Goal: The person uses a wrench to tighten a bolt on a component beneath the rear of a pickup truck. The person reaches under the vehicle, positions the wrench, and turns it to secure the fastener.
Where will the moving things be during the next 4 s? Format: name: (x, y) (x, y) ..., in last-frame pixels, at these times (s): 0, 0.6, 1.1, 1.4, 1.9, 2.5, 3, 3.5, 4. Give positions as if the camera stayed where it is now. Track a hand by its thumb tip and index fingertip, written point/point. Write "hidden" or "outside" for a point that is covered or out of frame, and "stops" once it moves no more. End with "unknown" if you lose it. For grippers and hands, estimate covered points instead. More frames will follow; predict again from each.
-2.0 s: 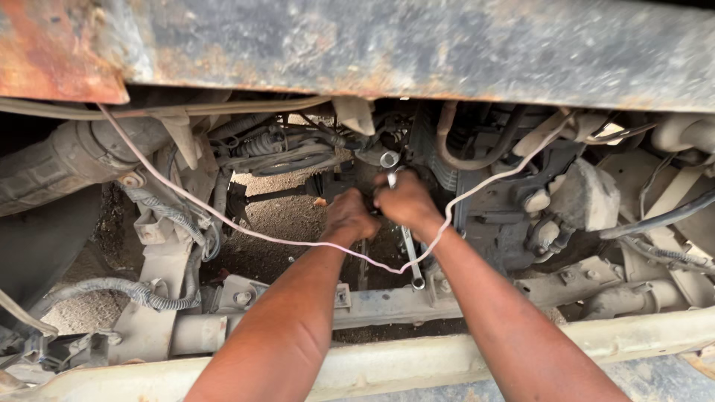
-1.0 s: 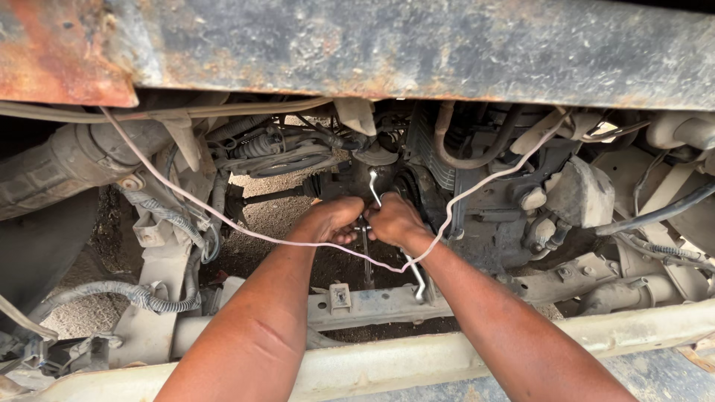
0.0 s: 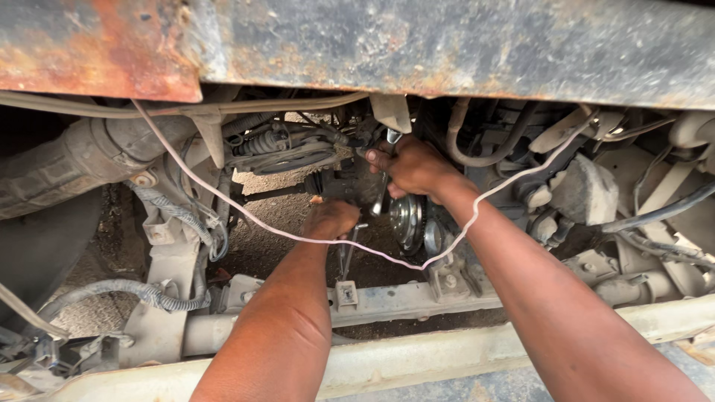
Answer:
silver offset ring wrench: (385, 175) (386, 174) (381, 169) (385, 169) (384, 173) (389, 159) stops
metal T-handle socket wrench: (350, 250) (355, 250) (354, 252) (359, 252) (356, 252) (382, 238) (384, 240) stops
left hand: (354, 210)/(350, 229) (353, 212)/(352, 232) (353, 214)/(351, 235) (356, 215)/(355, 235) (356, 205)/(358, 223) (384, 188)/(376, 216) (381, 187)/(382, 219) (372, 201)/(380, 219) (374, 199)/(373, 223)
right hand: (368, 154)/(380, 173) (379, 144)/(387, 134) (384, 135)/(387, 119) (376, 133)/(378, 116) (377, 143)/(387, 125) (383, 140)/(391, 120) (383, 142)/(391, 123) (388, 141)/(390, 124) (391, 144)/(391, 127)

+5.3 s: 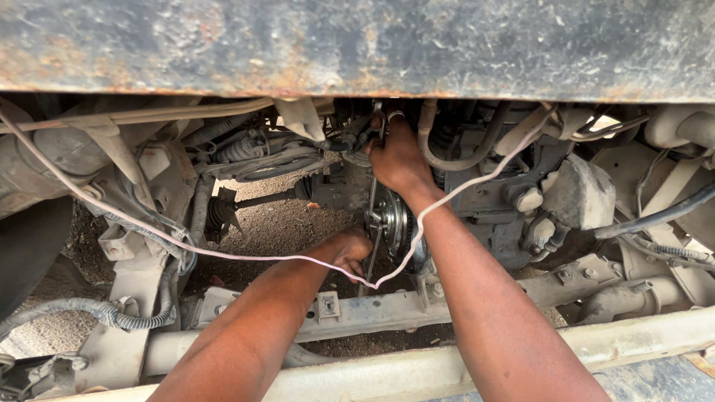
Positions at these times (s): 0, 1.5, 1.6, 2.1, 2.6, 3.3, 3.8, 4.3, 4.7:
left hand: (370, 251)/(372, 246) (370, 246)/(361, 223) (370, 246)/(361, 223) (369, 248)/(363, 235) (368, 247)/(366, 242) (372, 246)/(363, 232) (373, 247)/(365, 232) (369, 243)/(360, 227) (369, 237)/(357, 210)
right hand: (378, 144)/(376, 126) (379, 146)/(386, 123) (378, 145)/(388, 120) (376, 155)/(385, 129) (378, 150)/(386, 117) (374, 157)/(384, 112) (370, 145)/(376, 109) (390, 133)/(412, 93) (389, 137)/(407, 97)

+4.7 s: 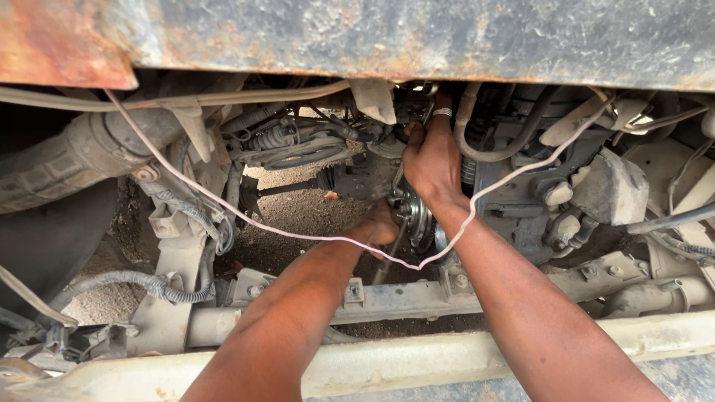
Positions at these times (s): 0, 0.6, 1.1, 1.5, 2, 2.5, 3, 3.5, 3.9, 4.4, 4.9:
left hand: (393, 227)/(381, 201) (390, 229)/(384, 216) (382, 224)/(389, 201) (381, 224)/(380, 208) (382, 227)/(383, 212) (385, 226)/(387, 212) (384, 229)/(381, 221) (383, 228)/(379, 219) (383, 229)/(380, 217) (383, 229)/(376, 221) (387, 223)/(380, 215)
right hand: (423, 127)/(444, 87) (422, 128)/(444, 91) (422, 123)/(435, 112) (421, 125)/(436, 108) (424, 131)/(445, 94) (420, 128)/(444, 91) (422, 134)/(444, 93) (422, 135)/(442, 92) (420, 130)/(444, 89) (421, 135)/(442, 93) (411, 133)/(433, 95)

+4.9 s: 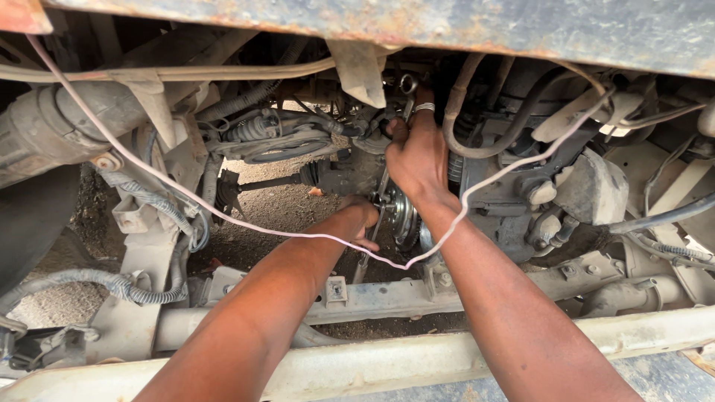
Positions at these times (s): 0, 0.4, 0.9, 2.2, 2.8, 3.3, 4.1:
silver offset ring wrench: (393, 145) (397, 143) (398, 141) (398, 144) (395, 146) (390, 145) (376, 160)
left hand: (374, 218)/(367, 210) (369, 217)/(361, 219) (374, 224)/(370, 215) (381, 227)/(376, 217) (386, 226)/(377, 218) (392, 224)/(387, 213) (383, 206)/(368, 215)
right hand: (401, 127)/(424, 87) (406, 124)/(426, 83) (407, 119)/(433, 78) (409, 121)/(427, 84) (407, 119)/(426, 83) (396, 115)/(404, 85) (374, 118)/(376, 109)

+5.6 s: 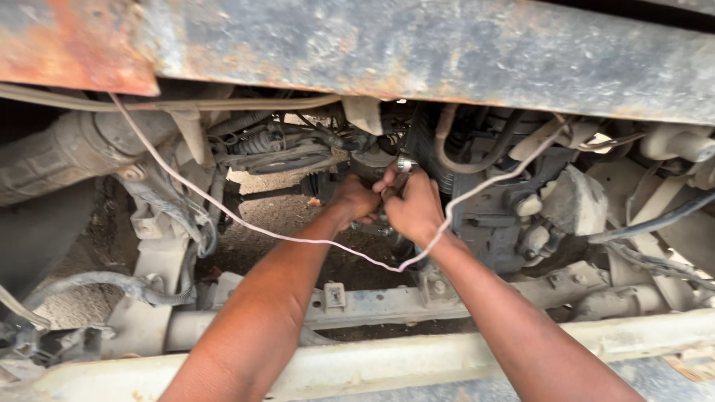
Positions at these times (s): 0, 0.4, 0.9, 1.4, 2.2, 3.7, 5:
silver offset ring wrench: (399, 184) (392, 183) (388, 173) (387, 165) (375, 169) (380, 149) (386, 173)
metal T-handle socket wrench: (372, 227) (367, 229) (366, 228) (367, 226) (375, 224) (386, 219) (372, 263)
left hand: (388, 192)/(385, 199) (377, 188)/(369, 200) (374, 184)/(374, 196) (383, 190)/(381, 200) (367, 183)/(361, 191) (388, 204)/(373, 192) (397, 280)/(365, 300)
right hand: (392, 185)/(391, 181) (394, 174)/(397, 167) (381, 143)/(400, 117) (381, 139)/(380, 133) (365, 139)/(370, 119) (385, 123)/(383, 131) (390, 86)/(376, 108)

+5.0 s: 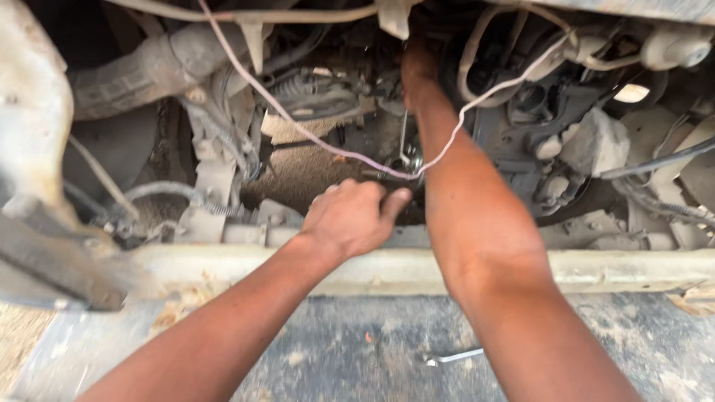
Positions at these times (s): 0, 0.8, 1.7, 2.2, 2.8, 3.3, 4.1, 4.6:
silver offset ring wrench: (406, 117) (410, 114) (413, 124) (414, 128) (423, 127) (403, 124) (406, 115) (403, 121)
metal T-handle socket wrench: (385, 182) (384, 180) (389, 181) (381, 181) (380, 180) (367, 179) (360, 175) (365, 180)
left hand: (407, 195)/(378, 216) (395, 203)/(374, 219) (394, 199)/(371, 219) (391, 201)/(368, 218) (384, 202)/(364, 216) (386, 203)/(369, 215) (377, 219)/(363, 193) (373, 225)/(368, 208)
right hand: (412, 26)/(398, 51) (418, 52)/(413, 75) (420, 78)/(419, 103) (425, 92)/(417, 121) (422, 133)/(423, 125) (410, 123)/(402, 112) (411, 85)/(412, 76) (409, 83)/(407, 74)

